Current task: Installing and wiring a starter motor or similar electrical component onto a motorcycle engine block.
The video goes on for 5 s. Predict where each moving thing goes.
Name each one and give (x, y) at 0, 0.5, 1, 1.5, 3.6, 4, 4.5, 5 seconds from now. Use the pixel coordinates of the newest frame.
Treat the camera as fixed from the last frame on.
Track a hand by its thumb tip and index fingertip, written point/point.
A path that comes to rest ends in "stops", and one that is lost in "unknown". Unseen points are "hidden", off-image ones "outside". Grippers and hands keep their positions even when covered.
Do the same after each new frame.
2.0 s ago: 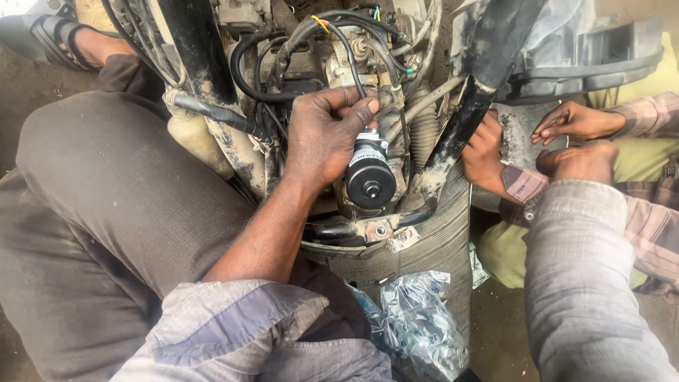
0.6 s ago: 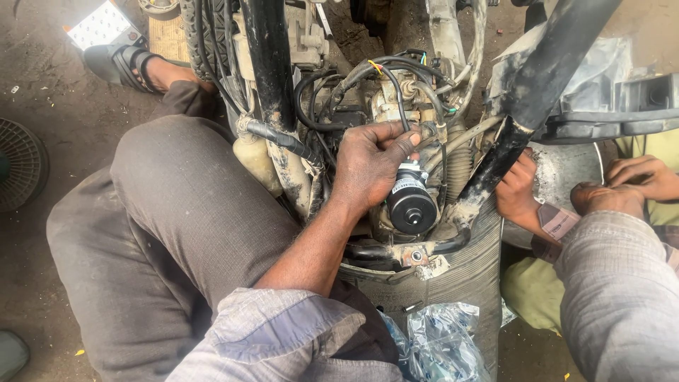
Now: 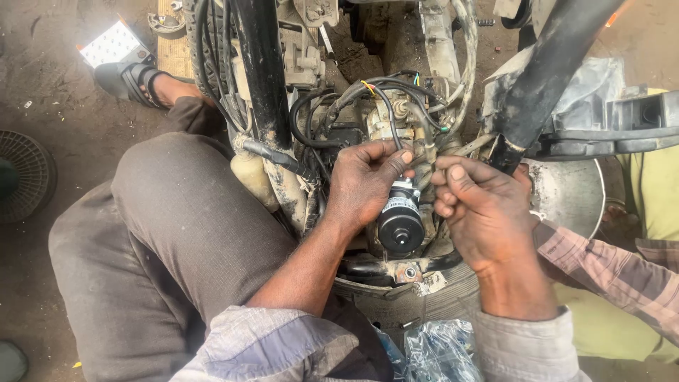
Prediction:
black cylindrical starter motor: (400, 223) (401, 223) (395, 209) (384, 205) hidden hidden hidden hidden
black cable with brass ring terminal: (392, 117) (394, 115) (409, 108) (405, 102) (265, 121) (202, 121) (203, 119) (208, 125)
left hand: (410, 155)/(413, 151) (409, 156)/(412, 153) (404, 146)/(407, 141) (392, 141)/(392, 142) (261, 147)/(263, 145) (211, 145)/(214, 147) (211, 151)/(215, 148) (214, 148)/(224, 150)
right hand: (466, 165)/(457, 162) (466, 181)/(460, 161) (490, 181)/(493, 179) (478, 181)/(488, 183) (519, 165)/(512, 179) (507, 161)/(510, 170) (509, 160)/(502, 172) (506, 161)/(498, 172)

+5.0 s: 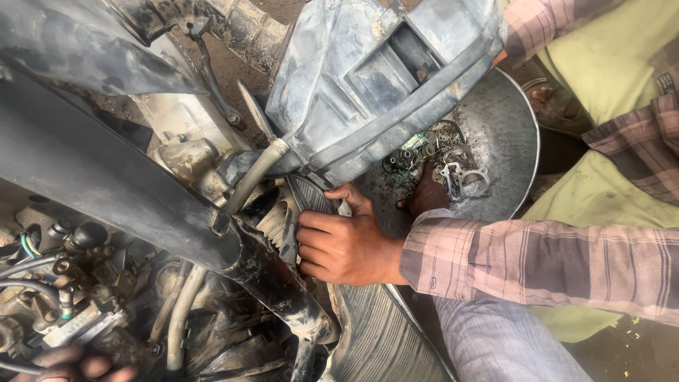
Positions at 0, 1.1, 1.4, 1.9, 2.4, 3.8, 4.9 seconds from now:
black cable with brass ring terminal: (15, 365) (44, 344) (51, 347) outside outside stops
left hand: (57, 365)/(74, 353) (108, 367)/(122, 352) (116, 374)/(132, 355) outside outside outside outside
right hand: (338, 194)/(325, 226) (334, 252)/(346, 242) (345, 251)/(349, 244) (437, 309)/(443, 302) outside outside outside

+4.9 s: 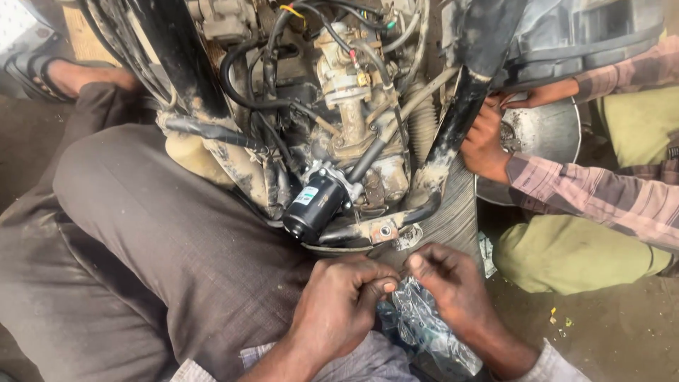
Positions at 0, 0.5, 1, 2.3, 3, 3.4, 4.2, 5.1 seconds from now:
small metal screw: (404, 274) (408, 262) hidden (361, 199) (351, 191) (347, 201) (341, 235) (323, 209)
small metal washer: (397, 282) (396, 266) hidden (351, 199) (345, 192) (344, 202) (339, 237) hidden
left hand: (389, 284)/(396, 276) (394, 277)/(403, 269) (432, 316)/(443, 313) (343, 198)/(333, 171) (340, 195)/(328, 158) (339, 204)/(335, 179) (336, 246)/(338, 199) (324, 222)/(316, 182)
right hand: (412, 265)/(407, 272) (428, 282)/(425, 259) (415, 281)/(414, 266) (368, 204)/(375, 187) (364, 200)/(364, 183) (353, 201)/(362, 190) (352, 230)/(352, 225) (335, 213)/(327, 204)

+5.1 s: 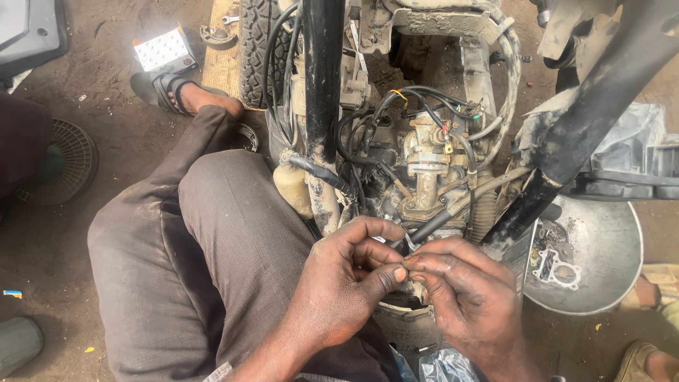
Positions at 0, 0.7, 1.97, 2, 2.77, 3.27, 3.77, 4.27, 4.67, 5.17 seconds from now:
black cylindrical starter motor: (391, 230) (391, 230) (391, 230) (391, 230) (391, 230) (391, 230) (391, 230) (391, 230) (391, 230) (385, 254)
black cable with brass ring terminal: (429, 108) (429, 108) (429, 108) (429, 108) (429, 108) (430, 126) (397, 118) (363, 171) (389, 161) (389, 155)
small metal screw: (406, 262) (443, 237) (441, 232) (442, 233) (402, 252) hidden hidden hidden hidden hidden
left hand: (406, 274)/(403, 237) (408, 266)/(425, 252) (432, 362)/(447, 360) (435, 358)/(449, 355) (410, 269)/(416, 237) (426, 131)/(421, 113) (397, 113)/(408, 124) (367, 209)/(371, 206) (394, 195)/(393, 194) (400, 198)/(392, 200)
right hand: (417, 268)/(412, 259) (446, 248)/(445, 234) (443, 238)/(447, 228) (444, 238)/(448, 228) (410, 274)/(409, 256) (439, 254)/(442, 248) (444, 259)/(445, 253) (507, 303)/(512, 294) (459, 335)/(463, 332) (347, 297)/(370, 245)

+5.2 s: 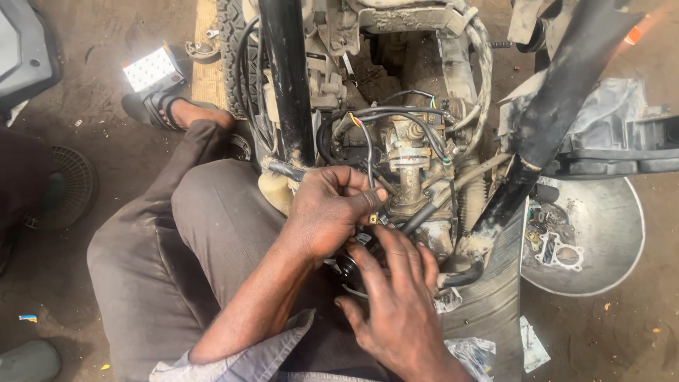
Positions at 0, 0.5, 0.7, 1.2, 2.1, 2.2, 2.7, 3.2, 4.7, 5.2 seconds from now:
black cylindrical starter motor: (355, 255) (376, 245) (415, 248) (380, 259) (382, 255) (379, 259) (410, 255) stops
black cable with brass ring terminal: (369, 152) (351, 149) (353, 144) (355, 140) (362, 147) (365, 147) (388, 151) stops
left hand: (385, 194)/(378, 197) (380, 189)/(375, 192) (381, 183)/(378, 183) (382, 180)/(379, 182) (387, 186)/(377, 200) (389, 188)/(381, 199) (410, 186)/(390, 197) (413, 193)/(394, 197) (415, 191)/(394, 200) (416, 194)/(390, 202)
right hand: (341, 297)/(359, 243) (360, 264)/(383, 222) (410, 261)/(446, 221) (367, 283)/(411, 228) (365, 280)/(402, 235) (364, 281)/(398, 241) (393, 274)/(432, 241) (390, 265)/(427, 232) stops

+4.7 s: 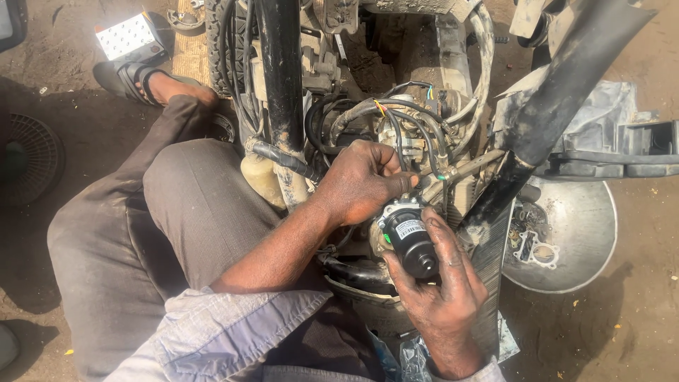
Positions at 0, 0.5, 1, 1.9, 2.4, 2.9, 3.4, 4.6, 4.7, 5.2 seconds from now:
black cylindrical starter motor: (412, 242) (411, 243) (415, 240) (416, 241) (415, 241) (413, 239) (419, 248) (409, 256) stops
black cable with brass ring terminal: (398, 135) (400, 137) (392, 117) (400, 130) (398, 135) (395, 137) (397, 130) (400, 110) stops
left hand: (416, 183)/(393, 191) (417, 186)/(390, 193) (413, 156)/(401, 168) (417, 173)/(410, 171) (418, 183)/(404, 183) (415, 187)/(407, 185) (415, 173)/(404, 182) (387, 214)/(374, 212) (385, 213)/(373, 209) (390, 233)/(384, 214)
right hand: (385, 254)/(432, 220) (384, 258)/(431, 226) (390, 255)/(437, 225) (388, 257)/(433, 226) (390, 256)/(437, 225) (387, 253)/(431, 221) (394, 261)/(441, 229) (385, 271)/(420, 242) (385, 271)/(421, 244) (386, 271)/(426, 241)

